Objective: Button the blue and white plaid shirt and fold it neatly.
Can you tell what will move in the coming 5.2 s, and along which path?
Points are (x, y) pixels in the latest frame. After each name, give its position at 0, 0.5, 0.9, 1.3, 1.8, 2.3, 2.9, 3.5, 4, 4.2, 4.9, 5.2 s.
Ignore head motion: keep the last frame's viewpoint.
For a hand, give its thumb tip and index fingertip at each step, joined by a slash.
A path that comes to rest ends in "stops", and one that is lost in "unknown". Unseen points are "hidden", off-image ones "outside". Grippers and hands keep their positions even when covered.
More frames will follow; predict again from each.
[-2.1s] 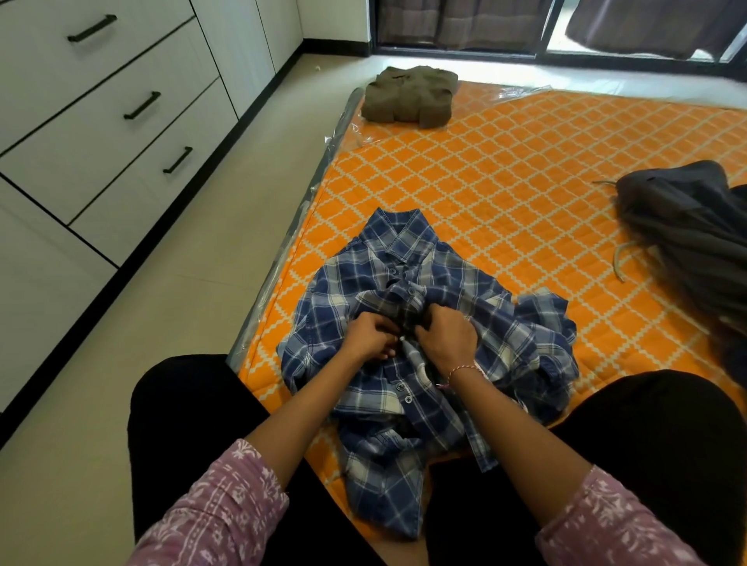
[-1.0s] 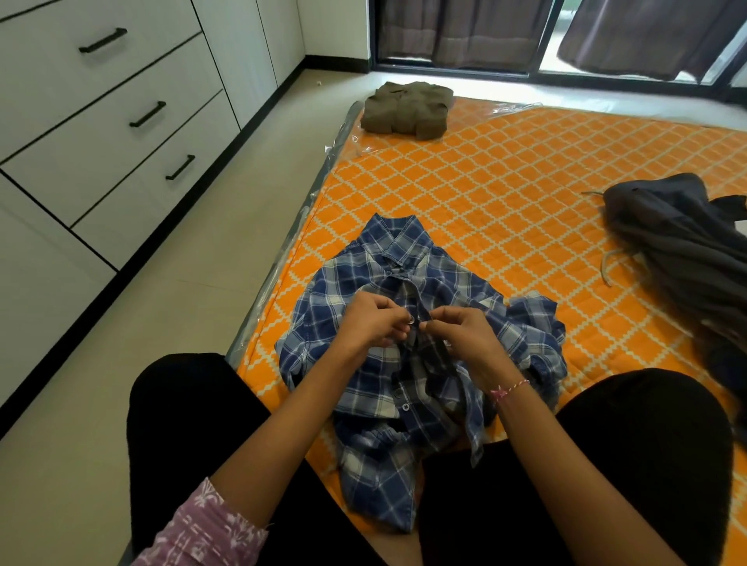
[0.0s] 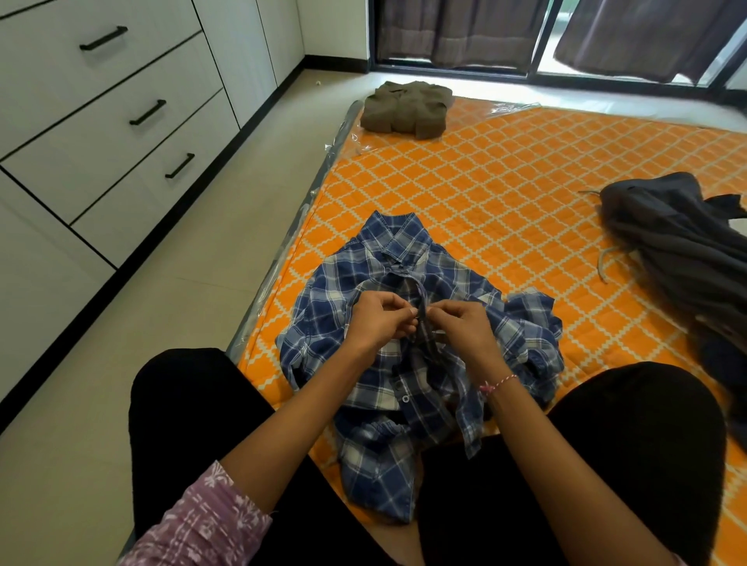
blue and white plaid shirt: (412, 354) (410, 353) (412, 348) (417, 344) (419, 357) (423, 359) (415, 319) (422, 358) (428, 358) (424, 359) (428, 364) (418, 365)
left hand: (413, 309)/(414, 313) (419, 290)/(420, 303) (416, 282)/(419, 296) (416, 313)/(416, 317) (419, 330)/(421, 329) (432, 336)/(423, 345) (435, 342)/(429, 342) (433, 329)/(430, 338) (432, 329)/(430, 338) (430, 330)/(427, 339) (431, 341)/(428, 351) (430, 337)/(428, 343)
right hand: (426, 309)/(419, 321) (419, 292)/(425, 301) (430, 285)/(425, 294) (441, 259)/(441, 263) (435, 332)/(447, 336) (445, 342)/(444, 345) (453, 350)/(453, 356) (441, 336)/(438, 341) (451, 329)/(448, 332) (439, 337)/(437, 339) (453, 331)/(453, 334) (441, 342)/(438, 338)

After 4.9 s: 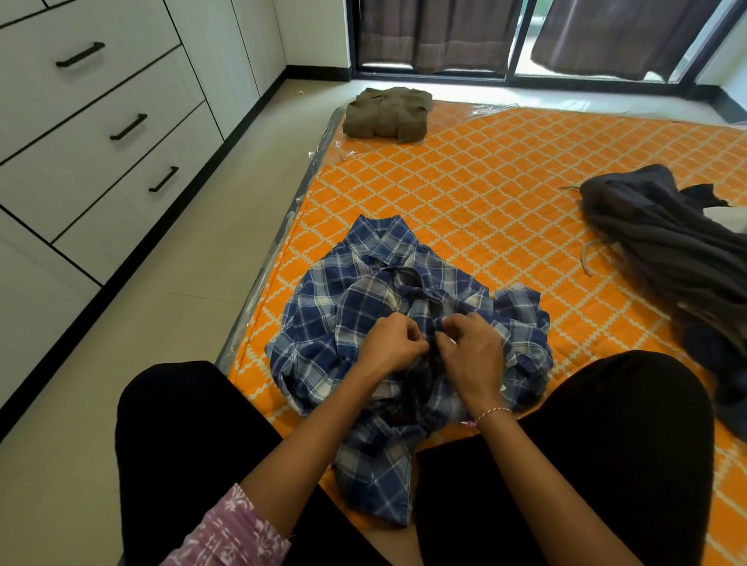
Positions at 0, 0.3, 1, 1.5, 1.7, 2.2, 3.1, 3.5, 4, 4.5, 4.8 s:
blue and white plaid shirt: (418, 364) (408, 365) (412, 365) (409, 362) (415, 360) (407, 326) (392, 322) (412, 231) (400, 179) (402, 163) (433, 144)
left hand: (421, 341)/(417, 351) (418, 336)/(417, 343) (416, 330)/(417, 334) (417, 315)/(417, 331) (415, 314)/(420, 331) (414, 346)/(415, 353) (336, 215)/(337, 227) (345, 108)/(347, 114) outside/(322, 12) outside/(288, 4) outside/(338, 21)
right hand: (441, 330)/(442, 332) (430, 342)/(427, 337) (432, 335)/(427, 336) (421, 319)/(424, 325) (427, 319)/(424, 326) (422, 344)/(424, 351) (438, 209)/(435, 211) (467, 69)/(480, 81) outside outside outside

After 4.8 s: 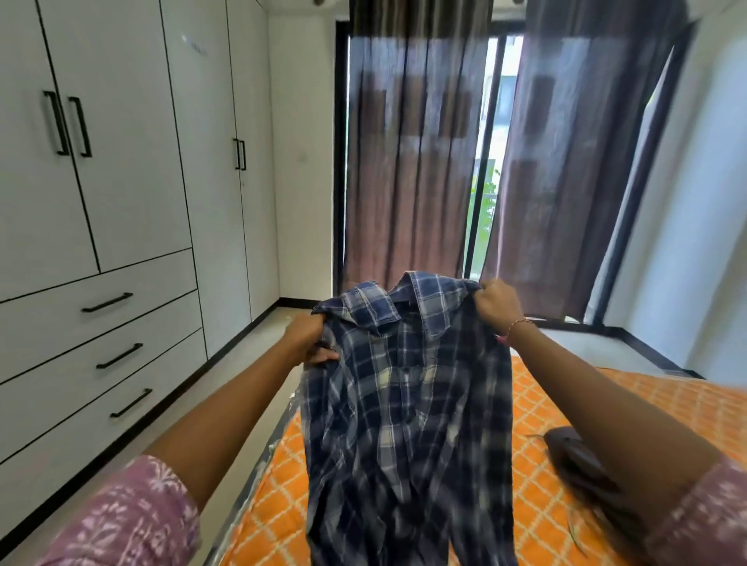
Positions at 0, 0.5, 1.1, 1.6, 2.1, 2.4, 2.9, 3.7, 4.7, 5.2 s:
blue and white plaid shirt: (406, 426) (409, 356) (401, 382) (391, 397) (387, 273) (382, 409) (380, 482) (377, 512) (384, 557) (382, 563)
left hand: (330, 319)/(331, 332) (307, 238)/(311, 226) (306, 305)/(304, 309) (356, 315)/(358, 325) (353, 240)/(341, 205) (347, 458)/(331, 415) outside outside outside (346, 560)/(318, 522)
right hand: (482, 293)/(477, 301) (519, 231)/(514, 233) (496, 283)/(498, 285) (426, 302)/(417, 305) (467, 227)/(456, 205) (484, 453)/(470, 412) outside outside outside (464, 553)/(473, 526)

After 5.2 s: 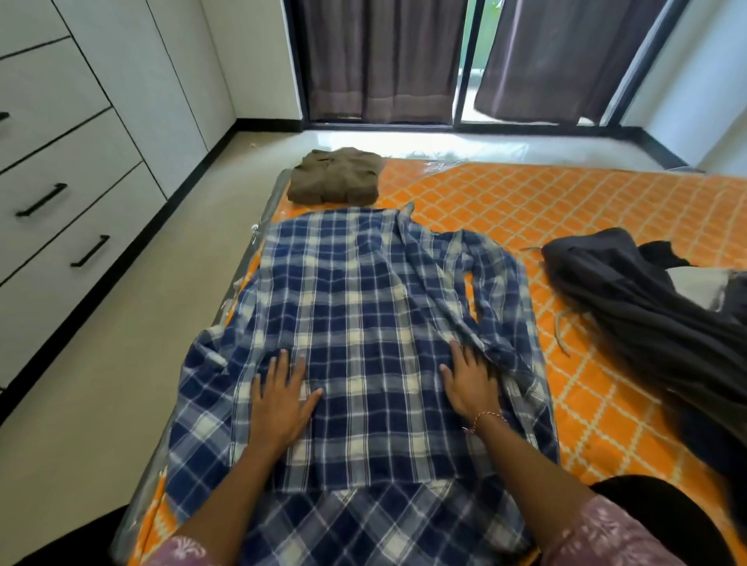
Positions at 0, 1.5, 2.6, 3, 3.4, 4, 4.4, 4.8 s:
blue and white plaid shirt: (364, 379) (359, 324) (382, 314) (377, 323) (372, 315) (386, 331) (364, 322) (358, 330)
left hand: (322, 386)/(293, 353) (427, 303)/(408, 293) (466, 294)/(447, 264) (472, 302)/(453, 288) (451, 285)/(442, 262) (281, 259)/(265, 264) (259, 247)/(251, 242) (274, 313)/(253, 311)
right hand: (446, 366)/(458, 341) (453, 241)/(451, 238) (494, 222)/(493, 238) (495, 244)/(494, 248) (460, 253)/(471, 238) (357, 259)/(368, 238) (315, 268)/(324, 247) (262, 282)/(279, 267)

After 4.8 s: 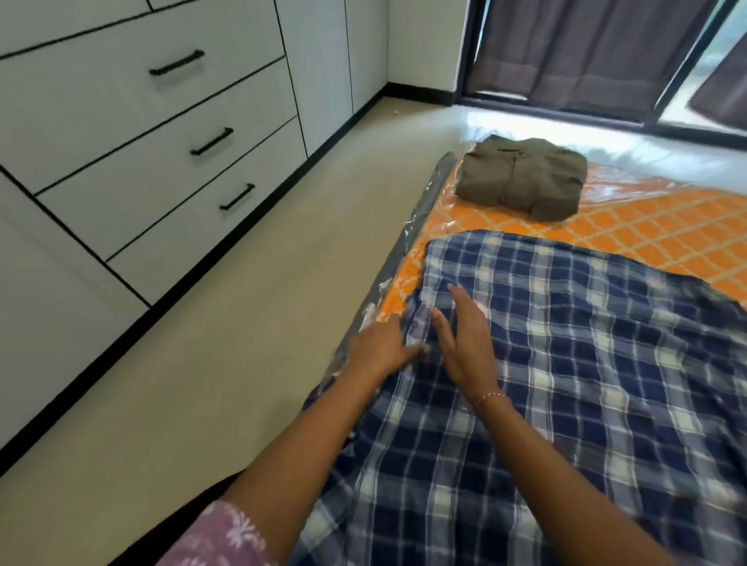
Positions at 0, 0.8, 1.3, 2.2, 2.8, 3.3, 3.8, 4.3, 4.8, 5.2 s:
blue and white plaid shirt: (537, 408) outside outside outside outside outside (671, 476) (658, 412) (608, 397) (638, 409)
left hand: (427, 345)/(398, 329) (370, 367)/(378, 367) outside outside outside outside/(508, 521) (482, 342)/(493, 350) (507, 274)/(501, 279) (521, 254)/(517, 251) (530, 250)/(509, 229)
right hand: (430, 309)/(447, 288) (468, 306)/(444, 293) outside/(688, 491) outside outside outside/(628, 524) (525, 350)/(499, 371) (571, 273)/(566, 275) (581, 287)/(584, 271) (612, 280)/(624, 252)

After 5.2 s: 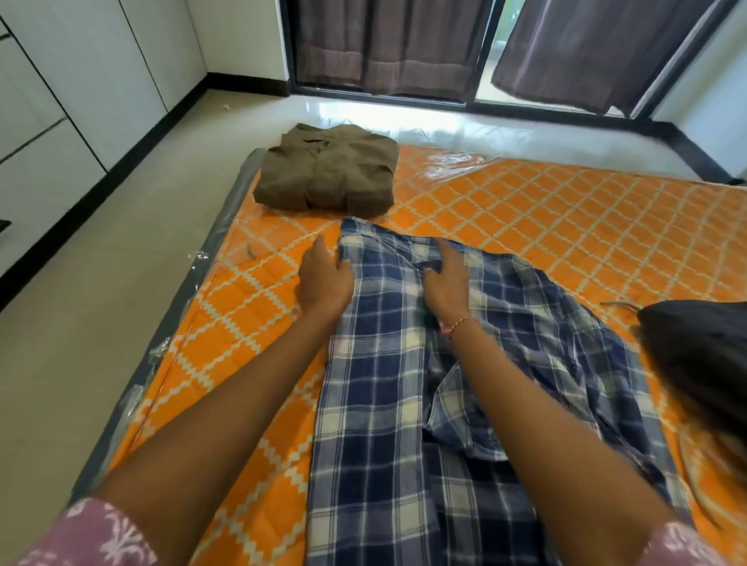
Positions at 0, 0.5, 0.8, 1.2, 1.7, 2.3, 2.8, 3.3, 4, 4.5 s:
blue and white plaid shirt: (479, 420) (511, 518) outside outside outside outside outside outside outside outside
left hand: (343, 261)/(318, 238) (367, 510)/(334, 439) outside outside outside outside outside outside outside outside
right hand: (434, 277)/(440, 242) (403, 476)/(419, 418) (425, 549)/(450, 529) outside/(477, 557) outside outside outside outside outside outside

